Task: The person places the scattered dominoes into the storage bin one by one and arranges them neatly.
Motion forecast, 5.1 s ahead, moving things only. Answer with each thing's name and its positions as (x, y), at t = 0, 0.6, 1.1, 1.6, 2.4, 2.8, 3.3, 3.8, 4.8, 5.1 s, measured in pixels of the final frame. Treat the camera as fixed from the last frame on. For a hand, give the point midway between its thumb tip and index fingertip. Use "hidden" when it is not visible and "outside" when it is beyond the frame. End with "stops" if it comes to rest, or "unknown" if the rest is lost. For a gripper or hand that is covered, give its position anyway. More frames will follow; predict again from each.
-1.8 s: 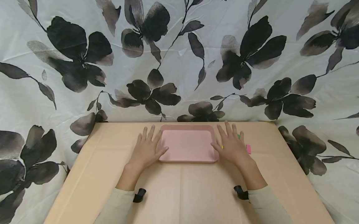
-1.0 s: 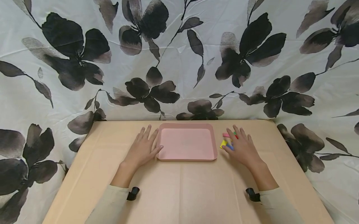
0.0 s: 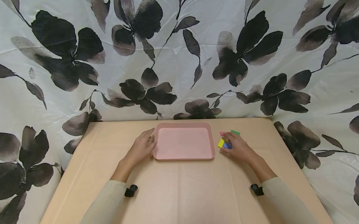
yellow domino: (221, 143) (221, 143) (221, 141) (221, 144) (215, 136) (206, 133) (194, 132) (177, 135) (164, 137) (163, 137)
right hand: (221, 142) (220, 142) (220, 143) (220, 145) (214, 138) (205, 134) (192, 133) (176, 136) (163, 138) (162, 139)

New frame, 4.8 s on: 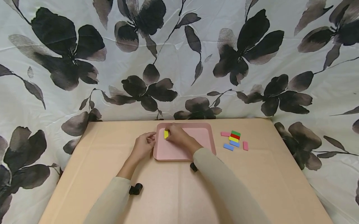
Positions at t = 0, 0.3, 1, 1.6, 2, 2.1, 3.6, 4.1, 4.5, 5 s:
right hand: (165, 136) (164, 136) (163, 137) (169, 132) (181, 129) (184, 130) (233, 141) (232, 142) (231, 140) (228, 138)

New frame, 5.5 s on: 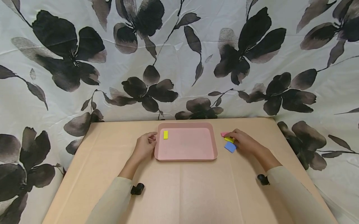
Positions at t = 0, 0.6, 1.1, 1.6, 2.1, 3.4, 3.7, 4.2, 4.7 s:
yellow domino: (229, 139) (229, 141) (230, 141) (229, 136) (218, 130) (188, 128) (181, 132) (174, 134) (172, 134)
right hand: (229, 140) (228, 143) (230, 142) (229, 137) (218, 132) (186, 129) (179, 133) (173, 135) (169, 136)

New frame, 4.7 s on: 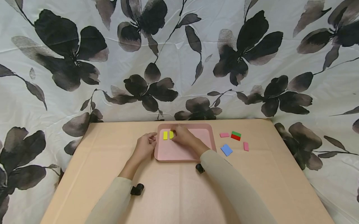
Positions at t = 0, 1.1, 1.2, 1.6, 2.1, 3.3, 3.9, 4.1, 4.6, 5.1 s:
right hand: (169, 137) (168, 137) (168, 137) (170, 136) (176, 131) (228, 133) (236, 135) stops

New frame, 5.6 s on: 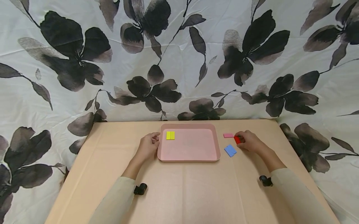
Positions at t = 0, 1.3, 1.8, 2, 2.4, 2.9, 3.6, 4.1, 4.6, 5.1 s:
red domino: (237, 140) (220, 129) (203, 130) (196, 131) (187, 131) (181, 133) (177, 134) stops
right hand: (237, 142) (219, 131) (201, 132) (194, 133) (185, 134) (179, 135) (175, 135) stops

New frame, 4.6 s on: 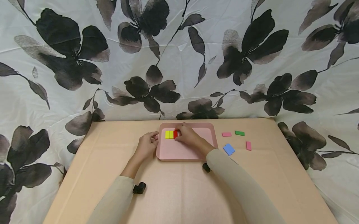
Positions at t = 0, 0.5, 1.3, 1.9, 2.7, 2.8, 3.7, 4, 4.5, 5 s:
blue domino: (227, 151) (227, 151) (227, 151) (227, 151) (227, 151) (227, 151) (227, 151) (227, 151) (225, 149) (222, 143)
right hand: (174, 136) (174, 135) (182, 132) (201, 128) (219, 138) (222, 141) (226, 153) (226, 153) (224, 150) (221, 143)

